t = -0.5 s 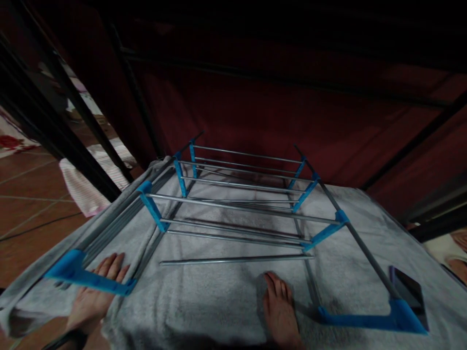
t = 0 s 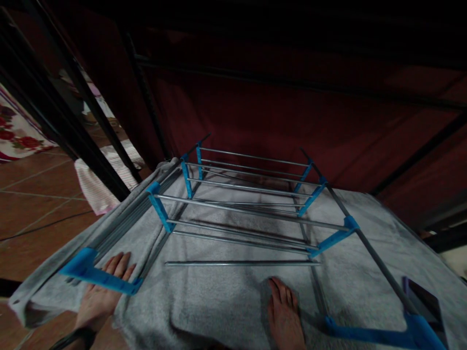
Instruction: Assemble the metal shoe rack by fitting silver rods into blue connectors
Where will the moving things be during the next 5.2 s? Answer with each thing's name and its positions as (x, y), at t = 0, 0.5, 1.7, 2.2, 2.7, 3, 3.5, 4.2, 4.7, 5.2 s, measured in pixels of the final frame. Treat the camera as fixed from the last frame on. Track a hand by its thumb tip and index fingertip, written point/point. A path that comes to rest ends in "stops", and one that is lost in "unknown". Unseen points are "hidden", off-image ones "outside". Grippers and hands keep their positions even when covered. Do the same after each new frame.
metal shoe rack with blue connectors: (248, 216) (248, 216) (248, 216) (248, 216) (242, 202) (245, 202) (247, 202) (245, 209) (244, 214) hidden
silver rod: (241, 233) (241, 233) (241, 233) (241, 233) (230, 228) (234, 227) (238, 226) (235, 228) (242, 234) (242, 234)
right hand: (274, 302)/(267, 282) (274, 303)/(269, 283) (278, 289)/(273, 276) (309, 265)/(307, 257) (317, 251)/(322, 240) (320, 250)/(320, 239) (316, 251)/(320, 237) unknown

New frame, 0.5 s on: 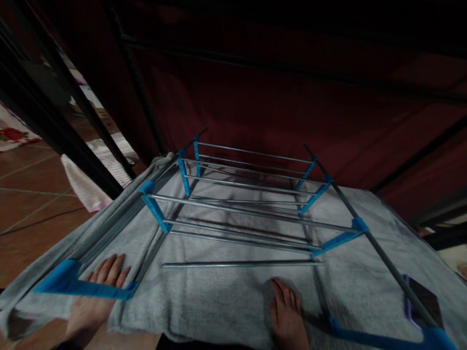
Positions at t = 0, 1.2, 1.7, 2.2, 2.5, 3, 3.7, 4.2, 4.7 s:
metal shoe rack with blue connectors: (248, 214) (248, 214) (248, 214) (243, 200) (246, 201) (248, 200) (246, 208) (245, 213) hidden
silver rod: (241, 234) (241, 234) (241, 234) (231, 229) (235, 229) (240, 227) (237, 229) (244, 235) (244, 235)
right hand: (276, 303)/(270, 284) (280, 290)/(274, 277) (312, 266)/(310, 258) (320, 252)/(324, 240) (323, 251)/(323, 238) (318, 251)/(323, 237) unknown

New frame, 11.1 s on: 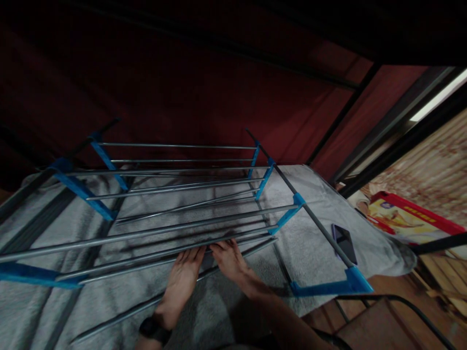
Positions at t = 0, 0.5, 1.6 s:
left hand: (194, 261)/(204, 246) (200, 254)/(207, 246) (200, 255)/(208, 248)
right hand: (214, 253)/(206, 251) (274, 245)/(271, 238) (270, 246)/(269, 233)

